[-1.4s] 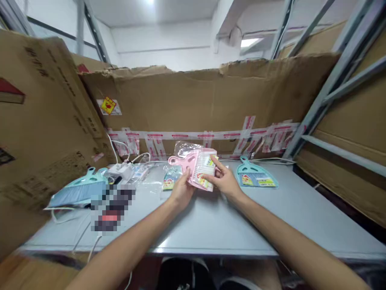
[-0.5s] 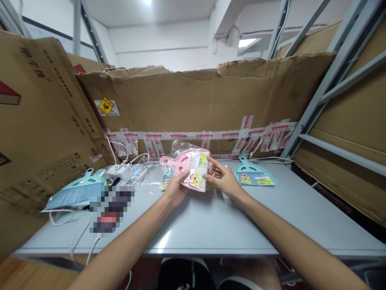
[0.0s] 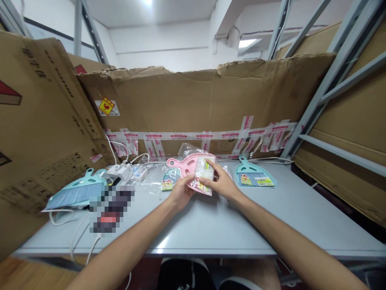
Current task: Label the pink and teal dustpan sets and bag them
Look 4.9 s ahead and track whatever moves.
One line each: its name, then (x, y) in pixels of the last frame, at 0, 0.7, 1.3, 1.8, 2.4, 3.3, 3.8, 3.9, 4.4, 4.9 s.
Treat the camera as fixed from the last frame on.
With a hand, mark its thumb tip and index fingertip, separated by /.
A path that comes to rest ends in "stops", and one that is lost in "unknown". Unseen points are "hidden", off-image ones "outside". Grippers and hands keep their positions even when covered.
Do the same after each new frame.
pink dustpan: (195, 171) (199, 172) (194, 162) (192, 162) (202, 165) (195, 166) (229, 177) (235, 177) (258, 176) (245, 179)
pink brush with white bristles: (195, 170) (198, 171) (194, 162) (192, 162) (202, 164) (195, 166) (218, 175) (223, 176) (253, 176) hidden
green and yellow cartoon label card: (205, 176) (205, 173) (203, 164) (201, 164) (209, 163) (204, 169) (222, 184) (227, 186) (253, 184) hidden
clear plastic bag: (195, 163) (200, 167) (195, 160) (195, 162) (204, 166) (201, 166) (224, 183) (230, 183) (255, 183) (251, 194)
teal dustpan and brush set: (253, 175) (253, 175) (253, 175) (253, 175) (253, 175) (253, 175) (267, 175) (275, 173) (293, 164) (253, 171)
left hand: (196, 174)/(198, 173) (190, 171)/(195, 169) (187, 168)/(189, 166) (194, 172)/(195, 170) (188, 168)/(196, 169) (175, 162)/(177, 165) (203, 152)/(201, 159) (217, 150)/(212, 158) (247, 155)/(243, 161) (190, 163)/(189, 163)
right hand: (200, 179)/(204, 159) (218, 160)/(217, 169) (206, 174)/(205, 179) (205, 170)/(209, 177) (219, 161)/(218, 168) (243, 155)/(245, 159) (260, 165)/(258, 167) (269, 164)/(267, 166) (294, 156)/(290, 157) (249, 160)/(247, 162)

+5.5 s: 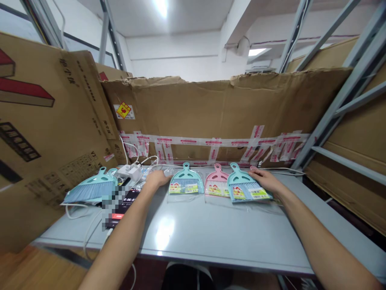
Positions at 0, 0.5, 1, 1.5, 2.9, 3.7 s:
teal dustpan and brush set: (246, 186) (241, 185) (219, 184) (225, 187) (231, 185) (223, 190)
clear plastic bag: (157, 180) (159, 170) (173, 166) (186, 177) (184, 169) (190, 192)
bagged teal dustpan and brush set: (185, 182) (185, 182) (179, 181) (172, 175) stops
left hand: (172, 177)/(165, 179) (166, 164)/(164, 169) (180, 160)/(175, 170) (194, 175)/(188, 182) (182, 160)/(182, 165) (182, 169)/(177, 166)
right hand: (245, 173)/(246, 176) (242, 173)/(242, 176) (225, 171)/(225, 175) (227, 174)/(227, 172) (243, 174)/(242, 169) (232, 180)/(234, 176)

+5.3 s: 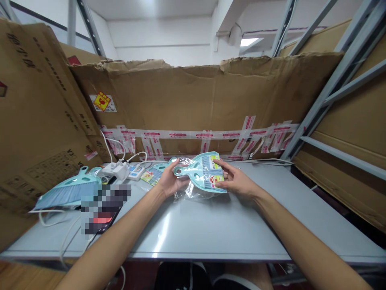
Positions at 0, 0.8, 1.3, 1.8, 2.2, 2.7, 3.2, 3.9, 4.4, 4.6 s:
teal dustpan and brush set: (205, 172) (197, 182) (193, 182) (198, 184) (199, 179) (216, 176) (215, 174) (207, 161) stops
clear plastic bag: (191, 181) (182, 181) (189, 183) (196, 185) (200, 180) (219, 175) (218, 174) (213, 161) stops
left hand: (181, 160)/(186, 164) (171, 158)/(192, 166) unknown
right hand: (217, 186)/(213, 160) (209, 198)/(203, 163) (198, 197)/(200, 164) (218, 165)/(216, 161) (216, 169)/(217, 173) (228, 160)/(232, 166) (228, 160)/(232, 167) (229, 158)/(223, 168) (226, 164)/(230, 172) (227, 163)/(230, 172)

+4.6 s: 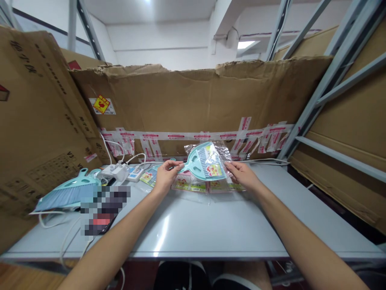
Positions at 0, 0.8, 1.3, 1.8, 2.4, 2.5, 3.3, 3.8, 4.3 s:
teal dustpan and brush set: (204, 162) (213, 209) (246, 177) (256, 175) (267, 176) stops
clear plastic bag: (209, 163) (218, 220) (250, 185) (258, 181) (271, 180) stops
left hand: (184, 165)/(179, 165) (197, 179)/(194, 176) (186, 166)/(187, 168) (194, 186)/(195, 176) stops
right hand: (225, 163)/(227, 172) (216, 180)/(211, 178) (249, 169)/(245, 163) (255, 166)/(263, 166) (230, 168)/(231, 158) (220, 178)/(219, 166) (218, 179)/(217, 168) stops

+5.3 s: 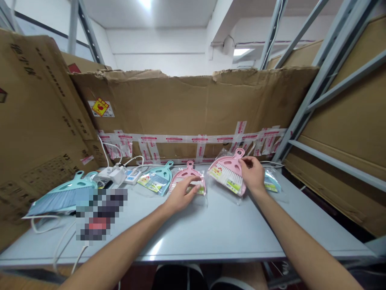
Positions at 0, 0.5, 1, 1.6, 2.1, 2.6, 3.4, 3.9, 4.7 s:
pink dustpan: (229, 172) (209, 178) (207, 183) (206, 181) (207, 182) (204, 182) (207, 181) (215, 175) (206, 185)
pink brush with white bristles: (229, 172) (209, 178) (206, 182) (204, 178) (205, 179) (202, 178) (205, 178) (206, 178) (204, 182)
green and yellow cartoon label card: (225, 180) (203, 184) (197, 189) (192, 185) (193, 186) (189, 184) stops
clear plastic bag: (227, 176) (207, 183) (205, 187) (205, 184) (205, 184) (204, 182) (209, 181) (214, 176) (217, 178)
left hand: (200, 186)/(202, 179) (207, 192)/(207, 182) (207, 197)/(205, 185) (201, 191)/(199, 182) (204, 192)/(201, 181) (199, 190)/(197, 179) (197, 190)/(196, 178) (198, 187)/(196, 178) (196, 190)/(196, 177)
right hand: (240, 159)/(241, 160) (221, 166)/(223, 166) (222, 162)/(224, 162) (227, 161)/(224, 167) (229, 170)/(224, 166) (225, 170)/(223, 165) (229, 165)/(228, 162) (236, 153)/(236, 155) (227, 165)/(220, 167)

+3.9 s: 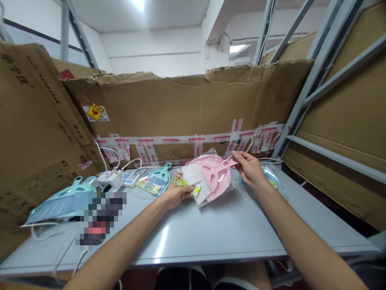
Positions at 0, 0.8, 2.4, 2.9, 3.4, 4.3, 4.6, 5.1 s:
pink dustpan: (211, 176) (203, 185) (167, 144) (187, 165) (198, 178) (192, 173) (194, 173) (222, 181)
pink brush with white bristles: (203, 179) (202, 182) (161, 143) (183, 164) (195, 177) (255, 185) (242, 204) (242, 204)
green and yellow cartoon label card: (186, 184) (186, 187) (147, 158) (171, 171) (181, 179) (176, 175) (177, 175) (178, 187)
clear plastic bag: (212, 176) (215, 178) hidden (142, 179) stops
left hand: (196, 188)/(195, 178) (194, 191)/(195, 178) (158, 157)/(160, 146) (179, 172)/(180, 163) (190, 182)/(190, 170) (185, 177)/(185, 169) (185, 178)/(187, 171) (189, 190)/(189, 190)
right hand: (233, 152)/(233, 154) (224, 164)/(218, 167) unknown

